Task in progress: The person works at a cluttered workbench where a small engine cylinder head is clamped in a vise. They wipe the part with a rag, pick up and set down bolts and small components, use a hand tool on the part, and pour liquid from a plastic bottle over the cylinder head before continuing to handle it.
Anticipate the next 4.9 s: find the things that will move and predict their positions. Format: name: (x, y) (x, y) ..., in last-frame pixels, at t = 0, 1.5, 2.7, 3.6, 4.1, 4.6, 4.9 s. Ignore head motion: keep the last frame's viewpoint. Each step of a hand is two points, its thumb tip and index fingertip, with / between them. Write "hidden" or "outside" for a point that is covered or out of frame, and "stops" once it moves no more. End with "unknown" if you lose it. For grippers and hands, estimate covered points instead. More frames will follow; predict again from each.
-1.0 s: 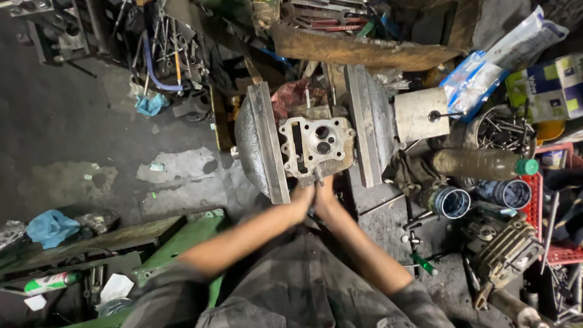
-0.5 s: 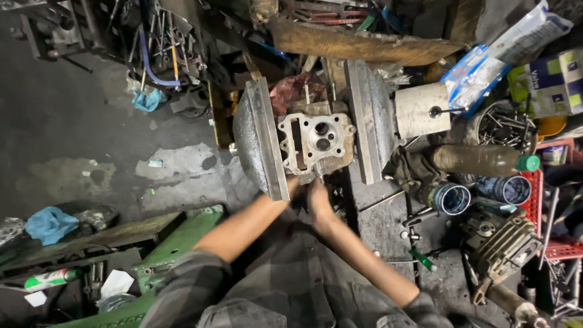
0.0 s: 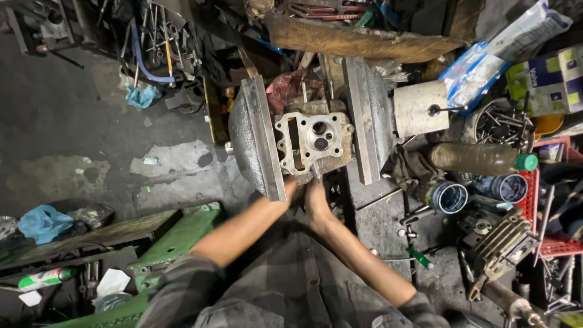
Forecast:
small metal engine component: hidden hidden (327, 168) (356, 191) (342, 151) hidden hidden
left hand: (309, 158)/(311, 158) (313, 176)/(316, 171) (294, 184)/(293, 175) (322, 153)/(304, 136) (323, 144)/(311, 140) (330, 150)/(333, 148) (330, 154)/(338, 154)
right hand: (315, 162)/(299, 161) (316, 152)/(302, 148) (317, 155)/(316, 151) (342, 175)/(345, 165) (323, 164)/(333, 139) (324, 167)/(336, 131) (324, 172)/(328, 133)

